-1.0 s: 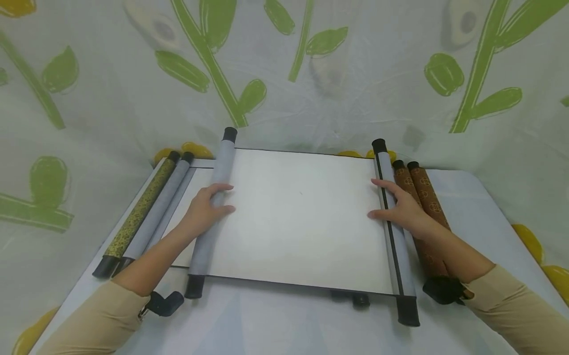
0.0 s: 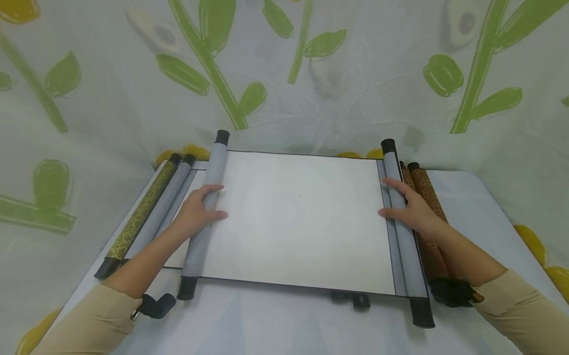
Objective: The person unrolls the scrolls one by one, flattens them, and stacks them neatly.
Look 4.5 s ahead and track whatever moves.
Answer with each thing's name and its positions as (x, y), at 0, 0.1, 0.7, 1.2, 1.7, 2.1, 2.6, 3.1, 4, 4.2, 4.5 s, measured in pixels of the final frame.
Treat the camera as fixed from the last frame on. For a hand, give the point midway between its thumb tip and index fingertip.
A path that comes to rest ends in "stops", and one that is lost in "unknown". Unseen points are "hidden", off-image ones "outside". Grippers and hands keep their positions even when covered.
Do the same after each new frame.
gray scroll with black end caps: (301, 220) (302, 220) (300, 217) (299, 218) (299, 219) (294, 217) (278, 216) (269, 219) stops
left hand: (220, 200) (220, 199) (211, 196) (207, 195) (202, 197) (197, 191) (186, 192) (181, 197) (177, 204) (179, 203) (182, 199)

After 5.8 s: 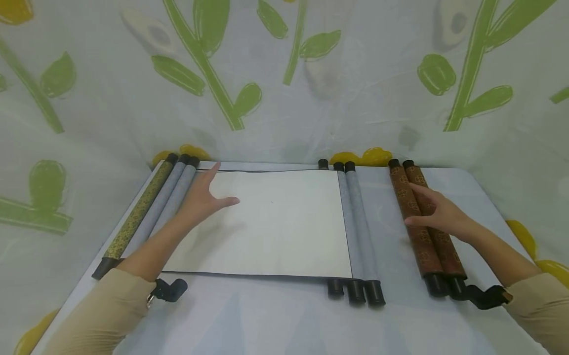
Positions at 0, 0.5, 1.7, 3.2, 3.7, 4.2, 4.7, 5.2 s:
brown patterned scroll: (424, 225) (424, 225) (424, 225) (417, 222) (413, 237) (411, 234) (393, 231) (356, 232)
left hand: (226, 181) (259, 175) (340, 191) (420, 226) (423, 236) (428, 232) (414, 229) (384, 226)
right hand: (408, 201) (421, 206) (421, 212) (419, 214) (417, 224) (417, 218) (400, 211) (368, 207)

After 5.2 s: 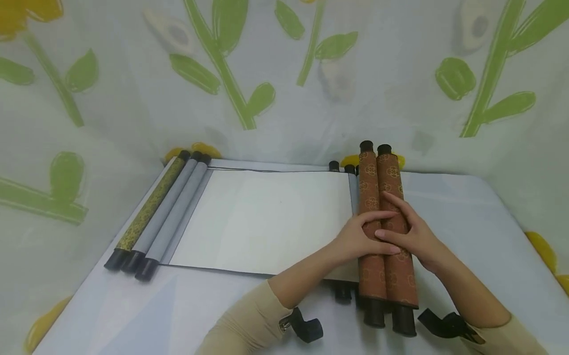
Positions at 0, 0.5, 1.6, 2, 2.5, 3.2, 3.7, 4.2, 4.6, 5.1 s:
brown patterned scroll: (384, 233) (356, 226) (333, 219) (331, 219) (333, 222) (334, 221) (332, 219) stops
left hand: (396, 231) (366, 224) (332, 214) (329, 210) (325, 210) (317, 207) (308, 205) (304, 203) (297, 202) (289, 200)
right hand: (380, 211) (353, 206) (340, 200) (336, 200) (341, 203) (348, 203) (356, 202) (359, 199) (361, 197) (370, 198)

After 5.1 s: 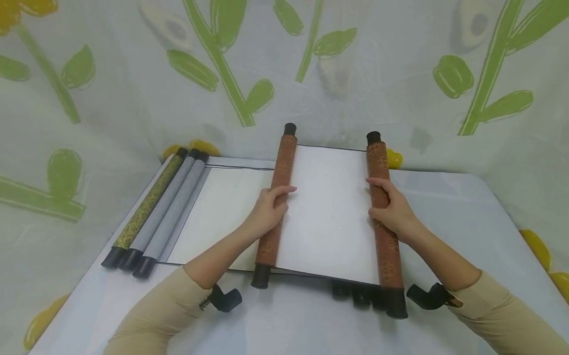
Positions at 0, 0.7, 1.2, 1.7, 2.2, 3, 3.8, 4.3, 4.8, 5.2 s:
brown patterned scroll: (329, 213) (327, 213) (325, 214) (326, 214) (324, 213) (322, 213) (320, 215) (317, 213) stops
left hand: (288, 198) (282, 199) (275, 198) (270, 197) (269, 197) (257, 196) (245, 194) (242, 192) (237, 192) (231, 190)
right hand: (369, 196) (370, 197) (374, 195) (374, 195) (372, 197) (379, 196) (387, 198) (383, 197) (386, 198) (391, 195)

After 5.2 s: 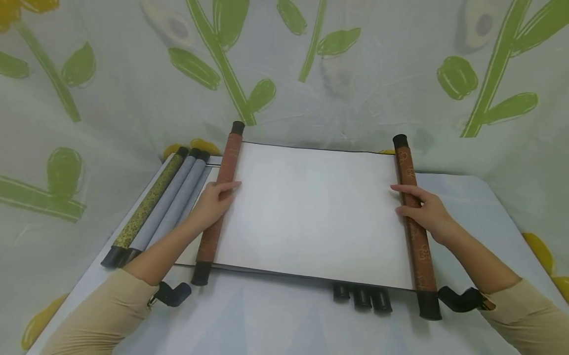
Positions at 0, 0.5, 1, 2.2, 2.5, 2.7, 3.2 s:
brown patterned scroll: (317, 213) (315, 215) (310, 215) (294, 216) (290, 219) (286, 220) (284, 222)
left hand: (232, 190) (228, 192) (217, 191) (200, 188) (197, 191) (196, 194) (195, 201)
right hand: (393, 197) (395, 200) (402, 199) (394, 200) (386, 200) (382, 201) (378, 205)

